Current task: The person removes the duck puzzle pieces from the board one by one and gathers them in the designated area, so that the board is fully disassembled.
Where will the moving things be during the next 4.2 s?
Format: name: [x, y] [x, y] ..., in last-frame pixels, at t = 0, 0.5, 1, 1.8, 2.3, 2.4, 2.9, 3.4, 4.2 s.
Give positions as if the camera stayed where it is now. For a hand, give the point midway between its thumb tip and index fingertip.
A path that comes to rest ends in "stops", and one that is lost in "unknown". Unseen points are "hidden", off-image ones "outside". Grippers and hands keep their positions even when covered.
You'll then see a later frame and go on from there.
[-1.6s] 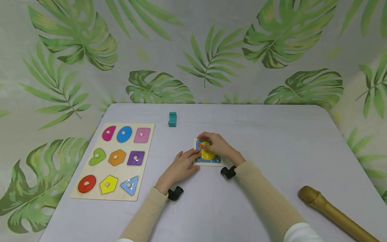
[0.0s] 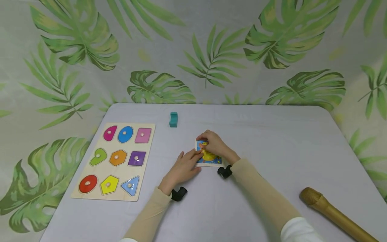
blue puzzle piece with orange beak: [201, 145] [201, 144] [210, 139] [234, 139] stops
right hand: [202, 143] [201, 142] [212, 136] [237, 135] [235, 137] [235, 137] [218, 140] [210, 145] [211, 142]

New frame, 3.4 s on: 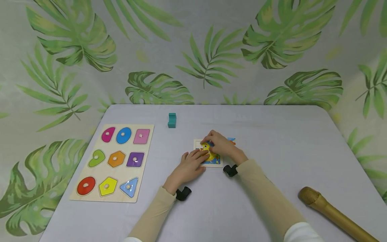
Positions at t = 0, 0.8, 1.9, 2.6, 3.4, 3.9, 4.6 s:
duck head puzzle piece: [207, 146] [206, 145] [243, 137] [241, 141] stops
right hand: [208, 146] [209, 142] [246, 134] [246, 139] [225, 142] [218, 148] [216, 143]

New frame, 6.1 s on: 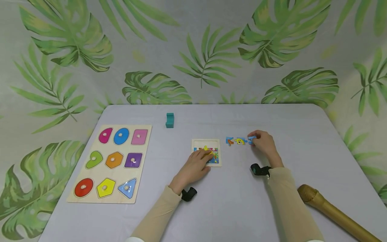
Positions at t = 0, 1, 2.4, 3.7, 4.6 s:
duck tail puzzle piece: [215, 152] [215, 152] [214, 150] [253, 152] hidden
right hand: [254, 138] [244, 137] [216, 149] [257, 149] [238, 145]

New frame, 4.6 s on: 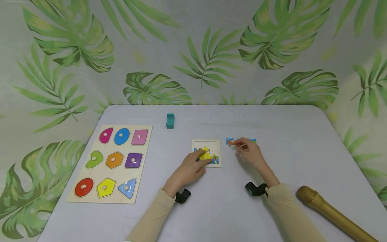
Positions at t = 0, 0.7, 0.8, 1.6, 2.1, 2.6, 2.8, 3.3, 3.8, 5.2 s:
yellow duck body puzzle piece: [207, 153] [205, 152] [206, 152] [205, 152] [217, 148] [242, 149] stops
left hand: [210, 164] [207, 165] [207, 165] [208, 165] [208, 165] [207, 164] [208, 164] [207, 165] [204, 165] [200, 165]
right hand: [238, 146] [212, 150] [212, 150] [209, 148] [220, 143] [245, 145] [245, 146] [246, 146] [237, 141] [202, 149]

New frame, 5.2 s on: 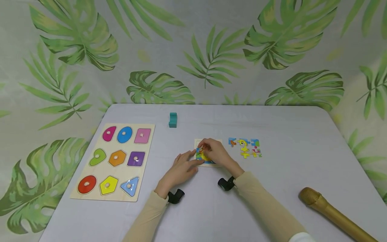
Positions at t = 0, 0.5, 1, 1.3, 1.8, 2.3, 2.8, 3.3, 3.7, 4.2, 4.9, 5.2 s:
blue and yellow duck chest puzzle piece: [200, 151] [212, 148] [232, 150] stops
blue puzzle piece with green reeds: [217, 160] [217, 160] [217, 160] [217, 160] [217, 160] [217, 160] [217, 159] [217, 159] [217, 159] [240, 158] [258, 162] [258, 162]
right hand: [204, 149] [216, 144] [235, 145] [237, 146] [237, 146] [228, 150] [219, 155] [221, 154] [219, 156] [243, 152] [262, 158] [263, 157]

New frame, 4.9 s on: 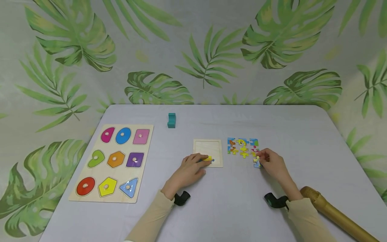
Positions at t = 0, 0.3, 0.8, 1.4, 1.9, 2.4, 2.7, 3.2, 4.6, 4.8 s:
duck belly and water puzzle piece: [209, 159] [209, 159] [209, 159] [207, 160] [207, 159] [209, 159] [222, 157] [242, 161] [247, 161] [247, 161]
left hand: [210, 166] [209, 167] [201, 167] [201, 167] unknown
right hand: [261, 157] [261, 157] [233, 154] [213, 158] [212, 157] [213, 155] [226, 152] [245, 155] [216, 154] [211, 155]

